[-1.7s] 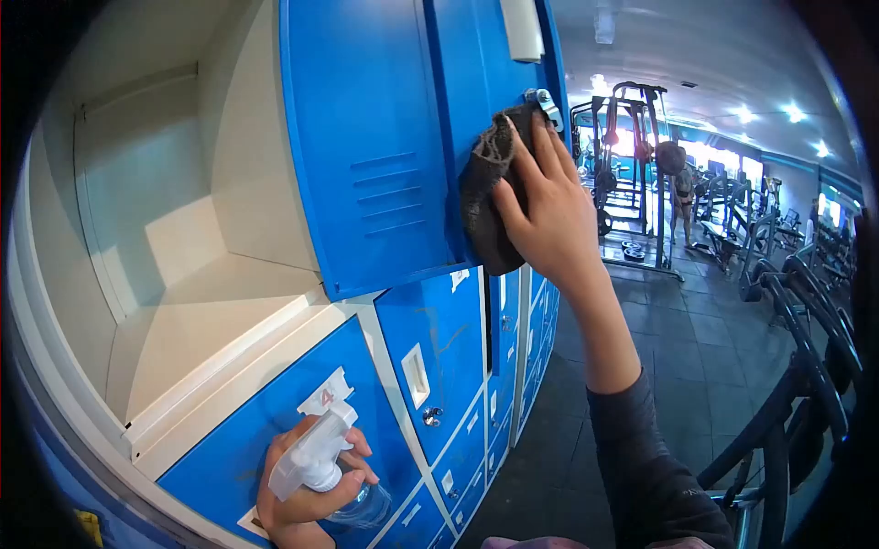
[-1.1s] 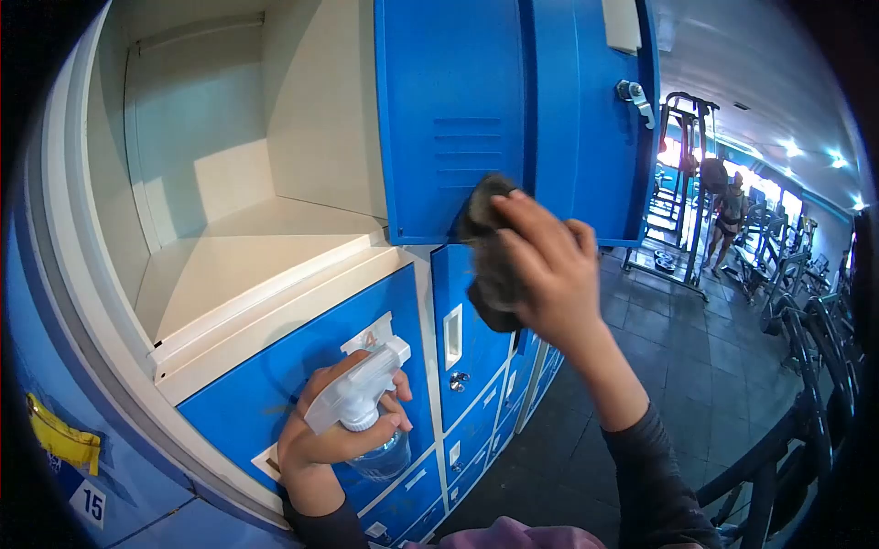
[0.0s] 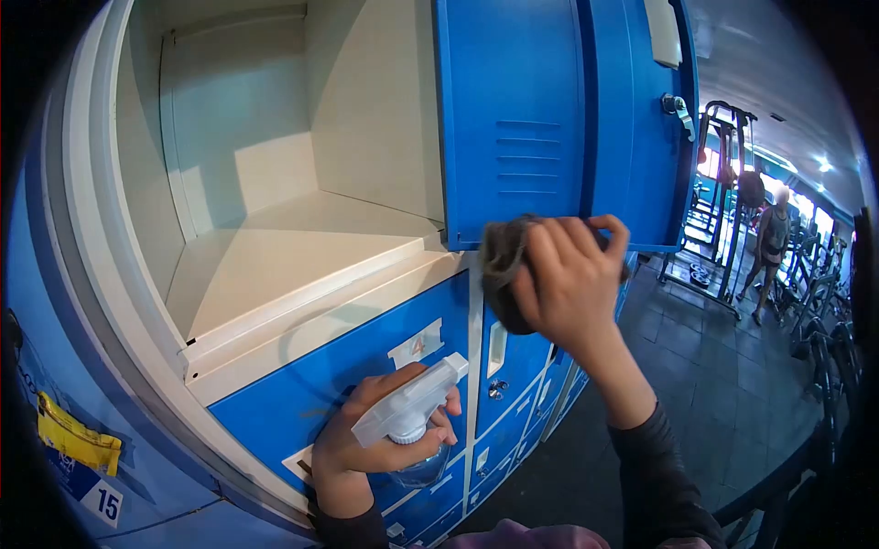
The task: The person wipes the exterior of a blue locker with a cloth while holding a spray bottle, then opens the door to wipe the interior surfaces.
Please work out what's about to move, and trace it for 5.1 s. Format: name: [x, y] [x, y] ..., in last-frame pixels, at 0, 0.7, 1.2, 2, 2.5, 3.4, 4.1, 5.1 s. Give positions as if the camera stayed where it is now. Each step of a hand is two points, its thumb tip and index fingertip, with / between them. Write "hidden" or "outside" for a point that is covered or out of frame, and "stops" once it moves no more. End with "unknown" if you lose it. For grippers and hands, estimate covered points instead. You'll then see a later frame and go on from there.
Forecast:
dark gray cleaning cloth: [519, 269] [530, 266] [530, 284] [561, 277] [479, 280] [544, 278] [518, 282] [524, 283]
left hand: [442, 447]/[450, 375] [441, 442]/[445, 399] [440, 442]/[453, 369] [441, 446]/[452, 375] [441, 441]/[454, 364] [441, 446]/[457, 375] [443, 442]/[459, 387] [444, 443]/[456, 384]
right hand: [516, 261]/[526, 245] [527, 254]/[542, 243] [532, 263]/[543, 243] [555, 262]/[567, 250] [482, 270]/[492, 253] [553, 258]/[565, 250] [530, 261]/[540, 251] [521, 267]/[535, 255]

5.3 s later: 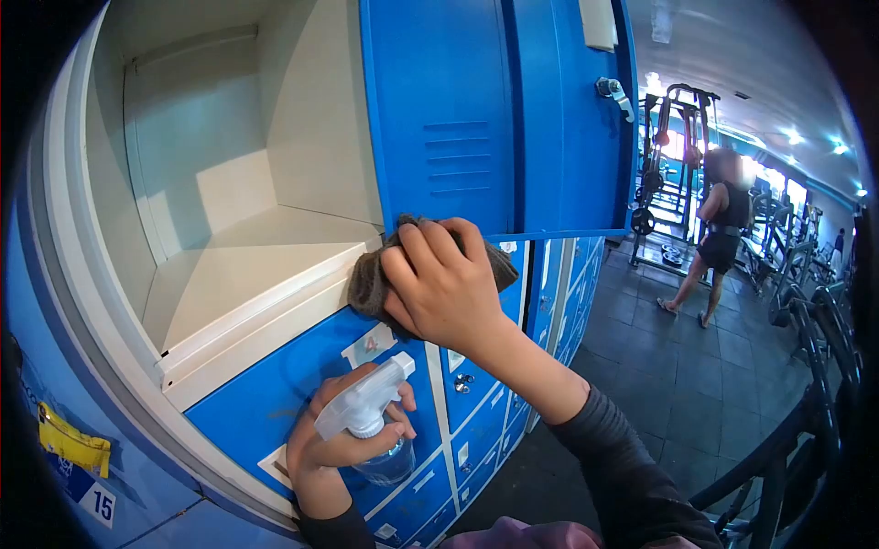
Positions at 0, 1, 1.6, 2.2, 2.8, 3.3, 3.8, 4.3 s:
dark gray cleaning cloth: [397, 277] [453, 278] [574, 249] [576, 257] [561, 257] [579, 254] [599, 258] [565, 255]
left hand: [403, 434]/[407, 372] [402, 436]/[407, 378] [403, 437]/[406, 369] [406, 439]/[410, 394] stops
right hand: [392, 282]/[403, 261] [453, 267]/[462, 244] [593, 250]/[602, 218] [586, 241]/[594, 229] [571, 247]/[575, 234] [587, 245]/[588, 228] [604, 249]/[612, 235] [574, 252]/[579, 240]

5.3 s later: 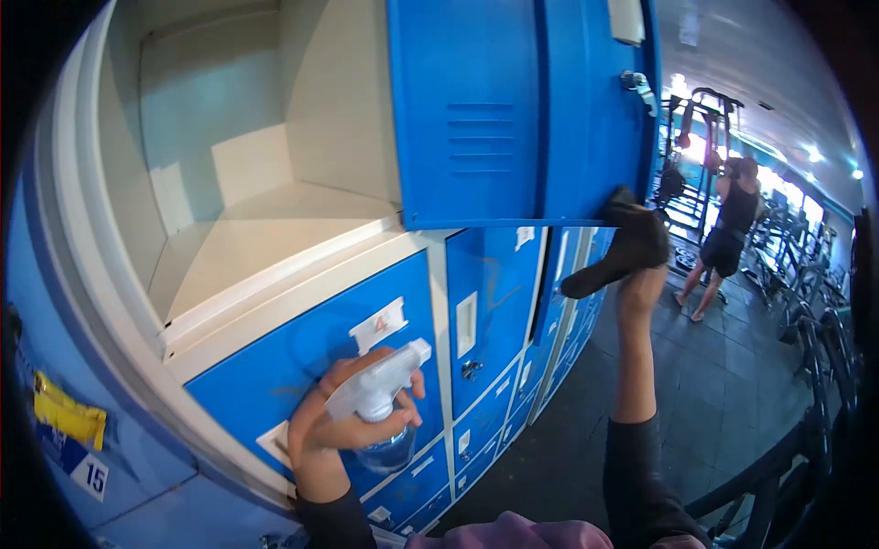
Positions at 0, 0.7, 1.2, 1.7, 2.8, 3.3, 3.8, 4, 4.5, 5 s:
dark gray cleaning cloth: [628, 244] [487, 465] [461, 460] [440, 446] [576, 338] hidden outside hidden outside hidden
clear spray bottle with white trigger: [379, 409] [421, 442] [399, 463] [295, 303] [161, 356] outside [256, 538] stops
left hand: [408, 422]/[418, 351] [455, 432]/[419, 366] [443, 474]/[393, 395] [375, 273]/[296, 135] [165, 289]/[115, 166] [329, 545]/[286, 510] [298, 547]/[245, 498] outside/[246, 500] [306, 544]/[253, 492] [301, 546]/[243, 493]
right hand: [644, 256]/[638, 226] [437, 441]/[420, 412] [402, 464]/[391, 427] [404, 475]/[392, 437] [538, 331]/[556, 292] unknown

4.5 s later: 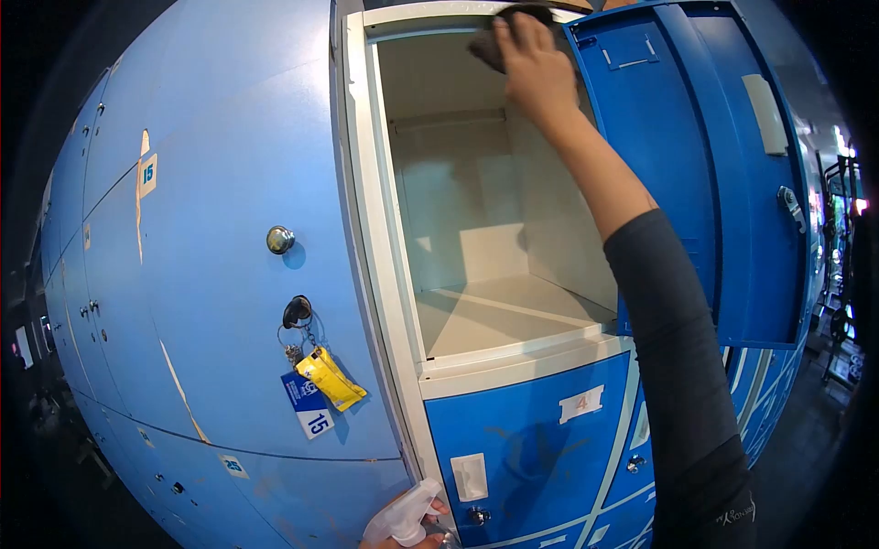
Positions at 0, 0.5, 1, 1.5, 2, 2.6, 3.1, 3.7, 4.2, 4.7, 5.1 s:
dark gray cleaning cloth: [505, 37] [377, 58] [497, 48] [431, 58] [456, 54] [397, 59] [517, 46] [372, 62] [517, 49] [367, 62] [441, 46]
clear spray bottle with white trigger: [409, 520] [404, 522] [415, 521] [413, 522] [426, 521] [417, 515] [426, 514] [419, 512] [423, 510] [420, 513] [432, 513]
left hand: [441, 537]/[428, 487] [431, 540]/[416, 487] [445, 537]/[429, 484] [443, 536]/[433, 488] [451, 534]/[438, 489] [449, 543]/[445, 491] [455, 540]/[453, 489] [443, 538]/[447, 509] [452, 538]/[452, 489] [445, 540]/[446, 495] [461, 539]/[461, 497]
right hand: [512, 57]/[499, 21] [394, 82]/[367, 35] [507, 68]/[506, 26] [451, 73]/[444, 30] [475, 61]/[475, 32] [409, 81]/[395, 41] [525, 55]/[526, 23] [395, 82]/[373, 37] [525, 65]/[534, 32] [383, 72]/[379, 43] [463, 59]/[456, 37]

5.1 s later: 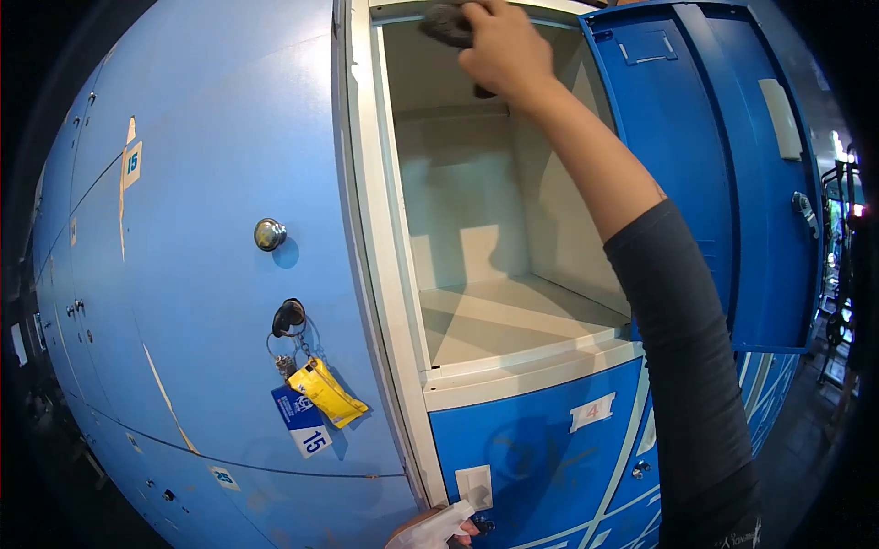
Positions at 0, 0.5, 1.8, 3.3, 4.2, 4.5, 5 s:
dark gray cleaning cloth: [452, 30] [427, 38] outside [420, 380] [379, 78] [413, 295] [397, 185]
clear spray bottle with white trigger: [437, 528] [430, 529] [406, 544] outside outside outside outside
left hand: outside/[468, 511] outside/[458, 514] outside/[434, 526] outside outside outside outside
right hand: [476, 45]/[468, 22] [446, 57]/[440, 12] outside [473, 405]/[397, 361] [384, 88]/[379, 61] [429, 317]/[416, 255] [438, 215]/[405, 166]

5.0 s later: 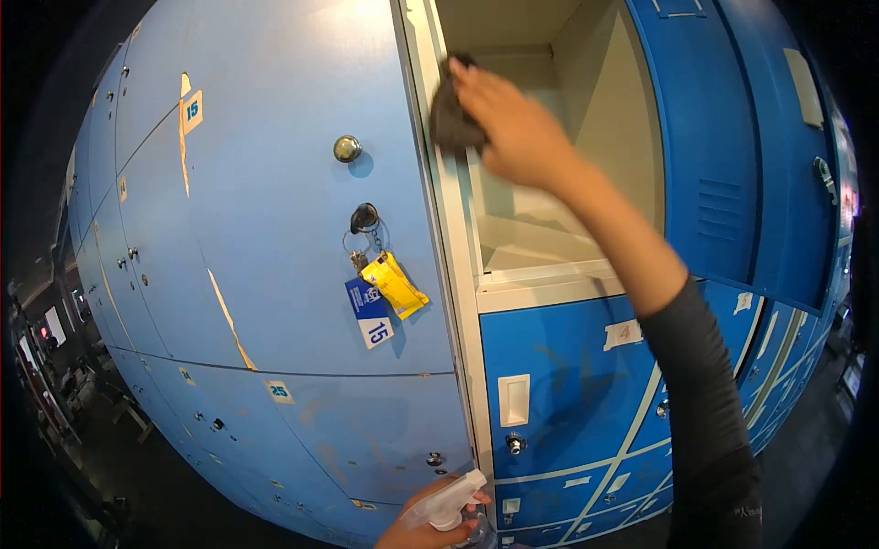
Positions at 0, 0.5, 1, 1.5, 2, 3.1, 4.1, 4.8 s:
dark gray cleaning cloth: [455, 111] [448, 61] [487, 230] [443, 21] [502, 271] [507, 280] [484, 183] [442, 18]
clear spray bottle with white trigger: [452, 511] [444, 512] [462, 507] [449, 510] [462, 508] [471, 503] [466, 511] [452, 510]
left hand: [469, 525]/[467, 477] [468, 519]/[460, 469] [489, 513]/[489, 472] [467, 520]/[461, 473] [480, 512]/[479, 482] [493, 512]/[492, 480] [490, 518]/[489, 474] [475, 520]/[467, 475]
right hand: [492, 137]/[461, 94] [484, 76]/[458, 44] [513, 238]/[483, 208] [458, 26]/outside [514, 278]/[491, 258] [514, 282]/[499, 270] [502, 184]/[483, 171] [458, 5]/outside

